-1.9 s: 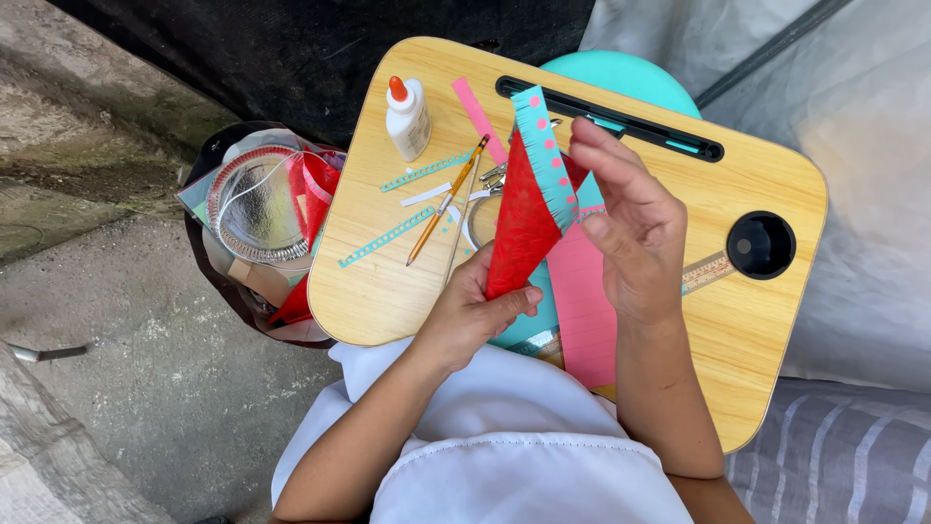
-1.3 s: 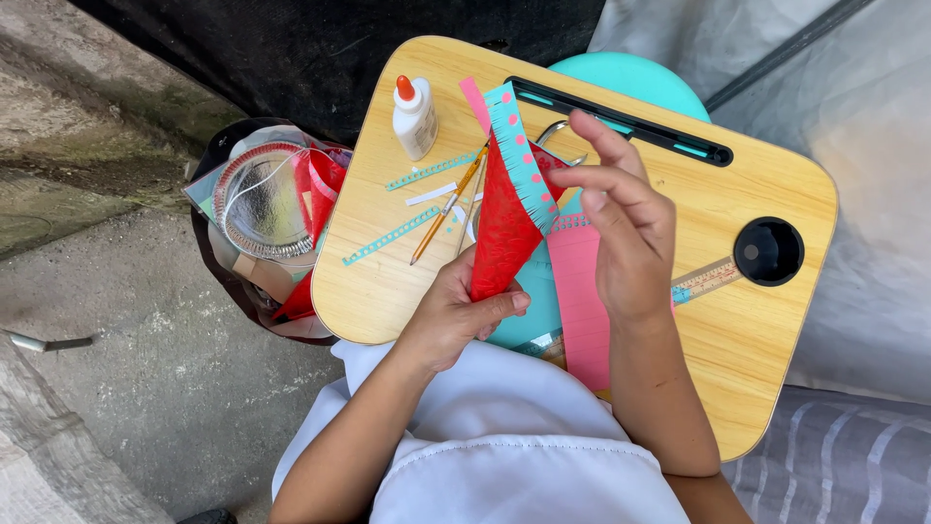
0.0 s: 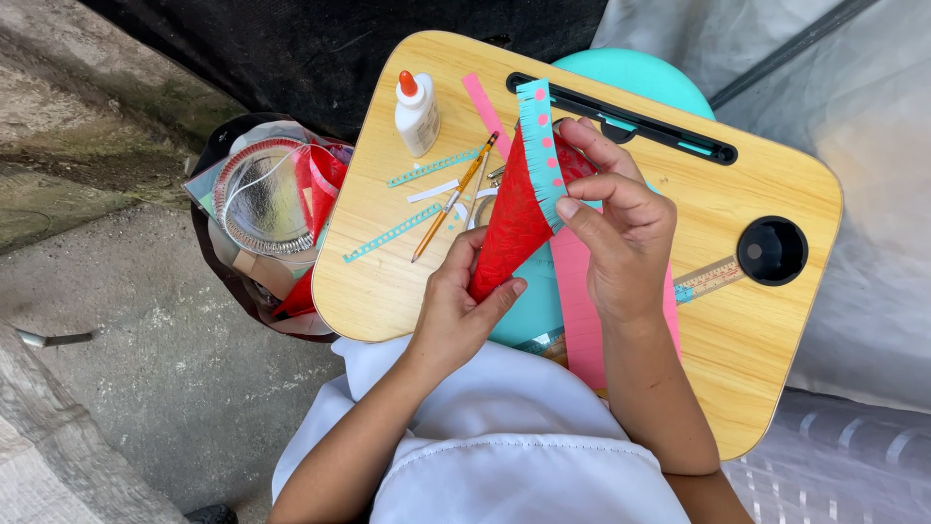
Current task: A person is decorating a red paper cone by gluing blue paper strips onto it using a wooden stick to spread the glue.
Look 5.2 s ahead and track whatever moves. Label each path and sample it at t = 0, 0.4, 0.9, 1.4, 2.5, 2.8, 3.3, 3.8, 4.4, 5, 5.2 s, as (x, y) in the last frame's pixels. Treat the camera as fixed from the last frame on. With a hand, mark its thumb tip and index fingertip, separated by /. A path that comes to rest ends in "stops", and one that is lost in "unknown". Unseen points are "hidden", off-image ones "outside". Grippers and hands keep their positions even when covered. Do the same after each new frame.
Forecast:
left hand: (522, 284)/(510, 239) (521, 283)/(517, 249) (512, 286)/(509, 254) (513, 287)/(505, 255) (503, 275)/(494, 239) (505, 277)/(498, 240) (504, 273)/(492, 234) (504, 276)/(495, 240) (495, 274)/(493, 252) (490, 278)/(481, 236) (476, 278)/(463, 222)
right hand: (557, 201)/(556, 194) (632, 190)/(603, 163) (656, 169)/(616, 181) (550, 211)/(552, 206) (625, 172)/(613, 160) (612, 182)/(694, 101) (573, 212)/(573, 204) (603, 205)/(583, 157) (567, 231)/(622, 126) (561, 228)/(619, 122) (570, 222)/(622, 123)

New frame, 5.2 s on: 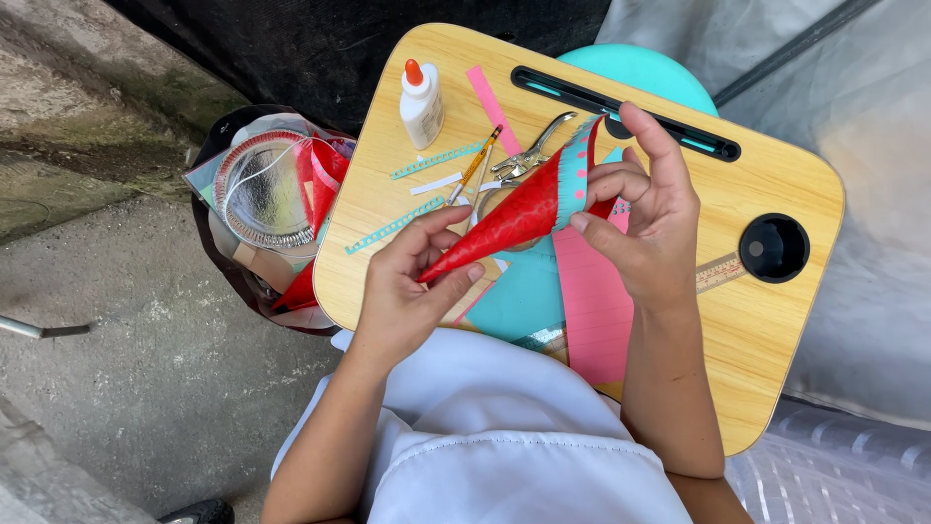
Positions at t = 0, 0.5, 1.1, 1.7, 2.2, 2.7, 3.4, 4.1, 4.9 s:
red paper cone with blue trim: (527, 210) (501, 214) (497, 213) (494, 211) (496, 214) (498, 216) (496, 199) (500, 215) (503, 222)
left hand: (479, 269)/(467, 213) (453, 239)/(443, 209) (458, 228)/(444, 192) (446, 216)/(435, 186) (453, 225)/(440, 194) (460, 230)/(446, 198) (428, 207)/(416, 185) (450, 242)/(436, 215) (451, 245)/(435, 213)
right hand: (574, 214)/(628, 114) (575, 221)/(602, 118) (545, 233)/(586, 128) (551, 238)/(578, 133) (538, 237)/(577, 128) (540, 238)/(580, 125) (557, 242)/(592, 124) (548, 233)/(594, 122) (537, 238)/(583, 123)

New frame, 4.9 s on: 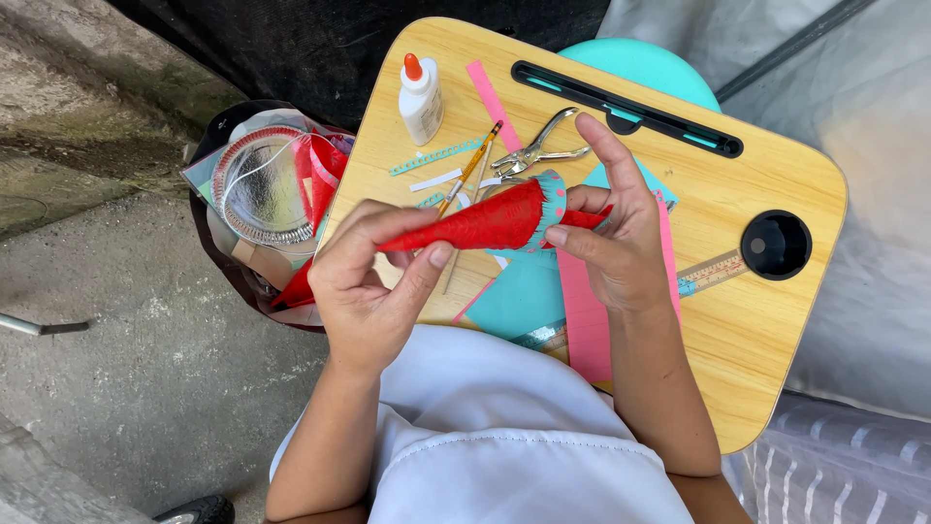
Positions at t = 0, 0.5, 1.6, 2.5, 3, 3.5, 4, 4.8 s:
red paper cone with blue trim: (502, 220) (512, 208) (507, 207) (478, 206) (462, 214) (463, 215) (465, 218) (475, 221)
left hand: (450, 243)/(433, 210) (532, 217)/(510, 189) (530, 225)/(512, 178) (473, 229)/(389, 151) (496, 226)/(476, 177) (498, 227)/(477, 181) (511, 229)/(483, 179) (432, 214)/(427, 196)
right hand: (536, 236)/(584, 119) (542, 230)/(607, 122) (542, 234)/(612, 131) (525, 227)/(570, 130) (515, 232)/(554, 137) (510, 232)/(551, 138) (509, 235)/(550, 141) (538, 235)/(545, 148)

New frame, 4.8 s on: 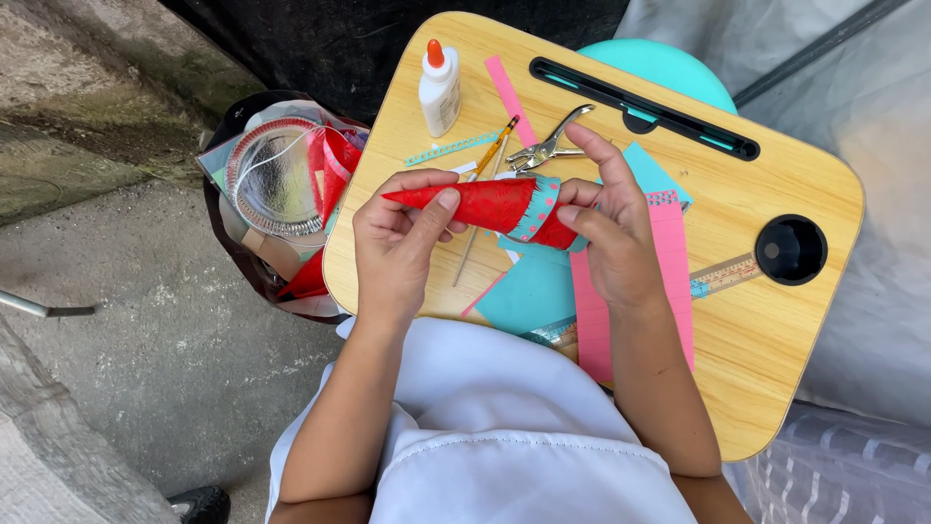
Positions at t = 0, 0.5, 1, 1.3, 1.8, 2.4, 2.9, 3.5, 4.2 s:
red paper cone with blue trim: (498, 204) (499, 198) (499, 195) (505, 154) (544, 135) (526, 173) (508, 198) (503, 205) (499, 210)
left hand: (455, 194)/(451, 176) (458, 194)/(456, 176) (449, 189)/(447, 173) (420, 176)/(430, 166) (497, 219)/(495, 199) (497, 206)/(430, 106) (501, 236)/(463, 77) (506, 234)/(448, 79) (506, 238)/(448, 90)
right hand: (560, 220)/(570, 134) (526, 234)/(578, 121) (540, 226)/(601, 112) (696, 164)/(689, 129) (575, 188)/(603, 140) (528, 242)/(565, 165) (530, 246)/(546, 198) (539, 253)/(544, 241) (539, 250)/(531, 240)

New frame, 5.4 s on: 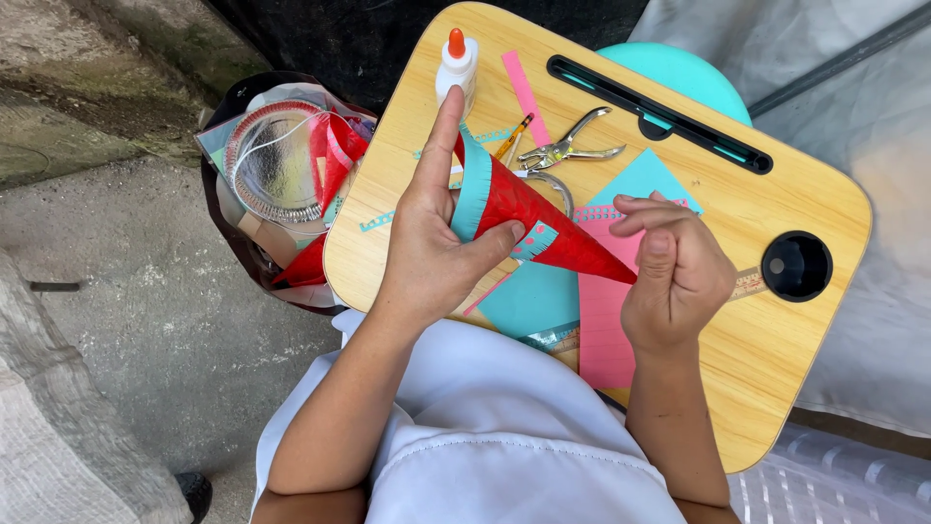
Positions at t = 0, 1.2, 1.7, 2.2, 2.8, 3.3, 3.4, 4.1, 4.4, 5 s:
red paper cone with blue trim: (524, 218) (575, 172) (582, 217) (568, 217) (650, 194) (660, 206) (654, 204) (626, 211) (596, 215) (569, 238)
left hand: (520, 225)/(454, 92) (474, 182)/(418, 90) (488, 189)/(521, 191) (541, 218)/(557, 189) (417, 93)/(450, 114) (422, 79)/(483, 109) (427, 74)/(485, 104) (448, 106)/(425, 84) (430, 129)/(400, 88) (531, 154)/(502, 110)
right hand: (668, 229)/(625, 237) (533, 258)/(545, 257) (620, 207)/(612, 207) (586, 216)/(606, 198) (583, 240)/(595, 222) (594, 240)/(609, 222) (595, 239)/(609, 227) (570, 250)/(596, 232) (559, 250)/(571, 236) (546, 283)/(549, 272)

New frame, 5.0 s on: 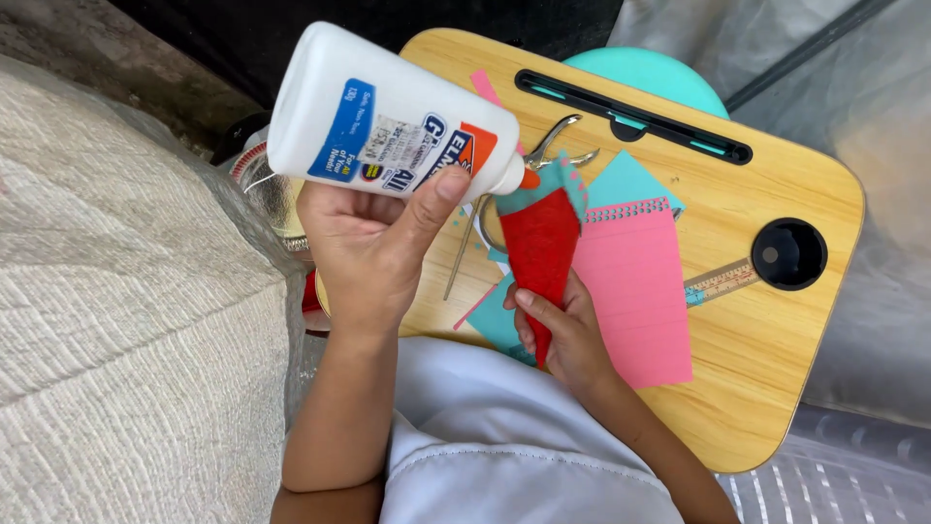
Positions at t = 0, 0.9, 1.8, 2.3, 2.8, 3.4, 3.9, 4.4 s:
white glue bottle with orange cap: (400, 124) (415, 127) (428, 127) (428, 127) (425, 127) (366, 123) (412, 135) (424, 141)
left hand: (460, 174)/(431, 135) (467, 162)/(437, 127) (465, 160)/(440, 130) (464, 162)/(437, 130) (462, 164)/(432, 130) (384, 152)/(350, 102) (452, 174)/(410, 133) (462, 174)/(429, 137)
right hand: (522, 291)/(526, 280) (506, 305)/(514, 287) (503, 308)/(511, 288) (503, 306)/(519, 297) (503, 306)/(517, 296) (507, 309)/(507, 285) (509, 317)/(505, 296) (508, 316)/(505, 294)

